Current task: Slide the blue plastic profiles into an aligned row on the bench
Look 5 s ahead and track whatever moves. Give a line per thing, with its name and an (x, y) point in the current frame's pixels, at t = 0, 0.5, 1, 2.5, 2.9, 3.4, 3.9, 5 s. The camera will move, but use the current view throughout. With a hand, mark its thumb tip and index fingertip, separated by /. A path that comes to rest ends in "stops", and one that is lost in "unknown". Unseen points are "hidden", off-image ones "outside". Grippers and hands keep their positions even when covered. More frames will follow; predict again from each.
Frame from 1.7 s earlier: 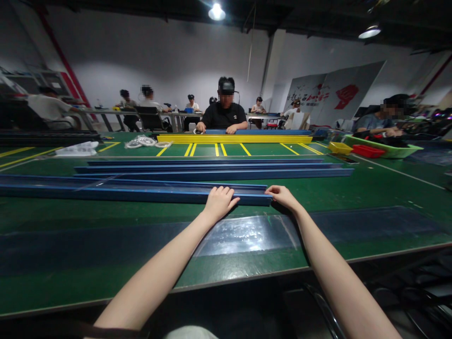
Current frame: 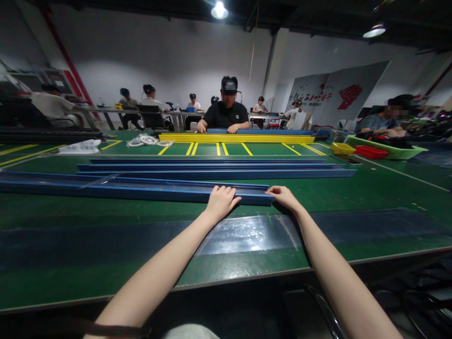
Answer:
left hand: (241, 199)/(234, 196) (241, 199)/(234, 196) (240, 199)/(234, 197) (225, 202)/(218, 195) stops
right hand: (266, 193)/(267, 196) (271, 186)/(272, 194) (252, 183)/(255, 191) (268, 183)/(270, 194) (270, 183)/(271, 192) (269, 183)/(271, 192) (270, 183)/(271, 192) (260, 184)/(264, 192)

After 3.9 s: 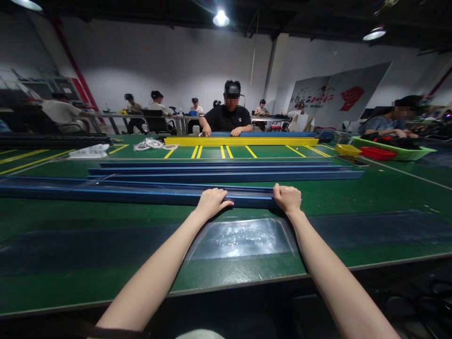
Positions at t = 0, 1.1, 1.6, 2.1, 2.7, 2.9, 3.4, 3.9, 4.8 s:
long blue plastic profile: (147, 193) (149, 193) (150, 194) (155, 194) (162, 194) (162, 194) (162, 194) (162, 193) (166, 194)
right hand: (276, 185)/(278, 195) (267, 186)/(271, 195) (250, 187)/(254, 195) (259, 187)/(262, 194) (272, 187)/(274, 195) (270, 187)/(273, 195) (260, 187)/(261, 196) (257, 187)/(259, 196) (263, 187)/(266, 198)

